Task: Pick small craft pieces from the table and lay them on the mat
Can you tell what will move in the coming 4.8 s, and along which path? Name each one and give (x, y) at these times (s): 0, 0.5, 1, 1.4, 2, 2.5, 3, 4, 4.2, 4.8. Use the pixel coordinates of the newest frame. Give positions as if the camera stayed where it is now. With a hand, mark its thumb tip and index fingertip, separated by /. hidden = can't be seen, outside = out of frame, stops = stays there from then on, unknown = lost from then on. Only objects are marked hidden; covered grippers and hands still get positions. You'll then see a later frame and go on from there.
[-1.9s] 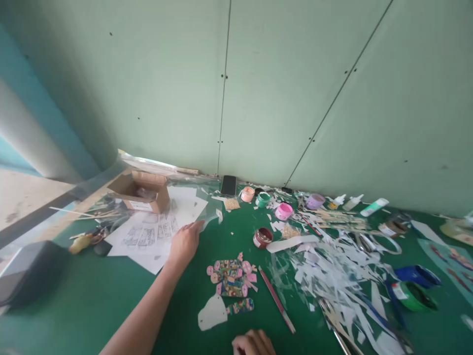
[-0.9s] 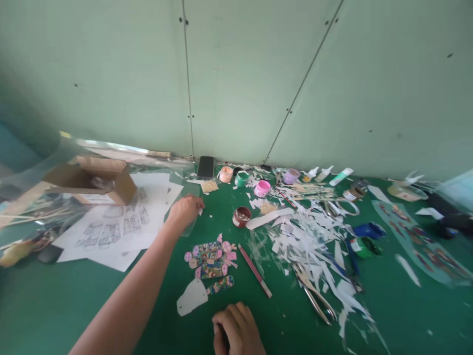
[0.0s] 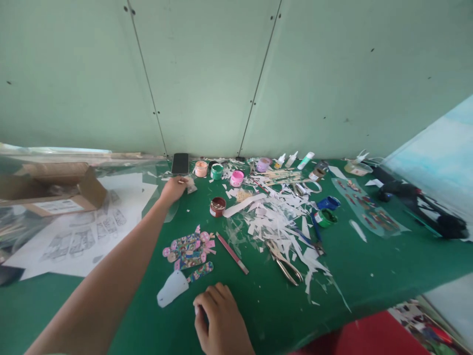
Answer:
clear plastic sheet: (169, 209) (169, 209) (169, 209) (169, 209) (158, 202) (155, 213) (150, 208) (146, 198) stops
wide white paper strip: (243, 205) (243, 205) (240, 206) (262, 221) stops
left hand: (186, 184)/(187, 183) (178, 201)/(179, 197) (172, 208)/(173, 208) (178, 214)/(172, 203) (150, 221)/(149, 228) (163, 224)/(161, 230) (174, 212)/(175, 217) (160, 201)/(162, 208) stops
right hand: (204, 309)/(197, 310) (219, 304)/(212, 310) (250, 206)/(248, 197) (270, 210)/(266, 210) (244, 203)/(241, 202) (258, 199)/(254, 194) (254, 199)/(256, 200) (249, 179)/(249, 179) (240, 173)/(243, 171) (251, 179)/(254, 178)

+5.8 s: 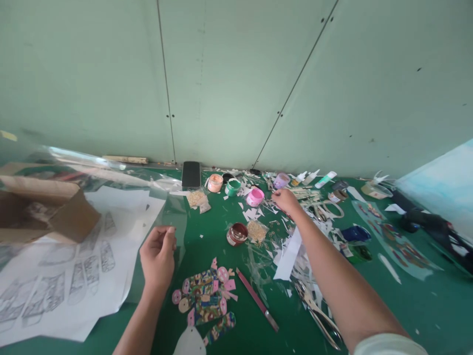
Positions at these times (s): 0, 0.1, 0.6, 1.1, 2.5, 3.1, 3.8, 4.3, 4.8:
tiny pinkish craft piece: hidden hidden (273, 195) hidden hidden hidden (203, 225) stops
tiny dark craft piece: hidden hidden hidden hidden hidden hidden (267, 207) (272, 254) (244, 269)
right hand: (267, 195)/(270, 196) (268, 196)/(271, 198) (266, 193)/(268, 195) (266, 189)/(268, 196) (239, 205)/(238, 212) (208, 234)/(198, 224) (266, 207)/(264, 211) (275, 258)/(274, 250) (246, 276)/(242, 258)

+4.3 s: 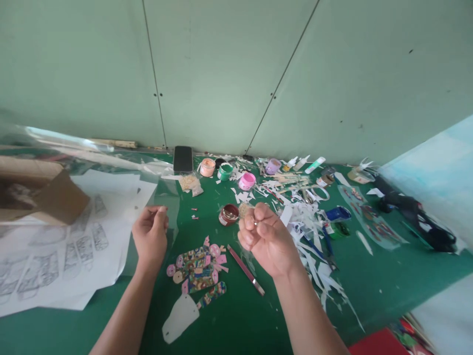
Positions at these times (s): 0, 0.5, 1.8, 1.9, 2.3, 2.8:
tiny dark craft piece: (255, 224) (229, 238) (198, 225) stops
right hand: (257, 225)/(258, 221) (231, 244)/(227, 228) (273, 187)/(267, 182) (269, 188)/(266, 186) (268, 186)/(263, 182) (248, 185)/(250, 165)

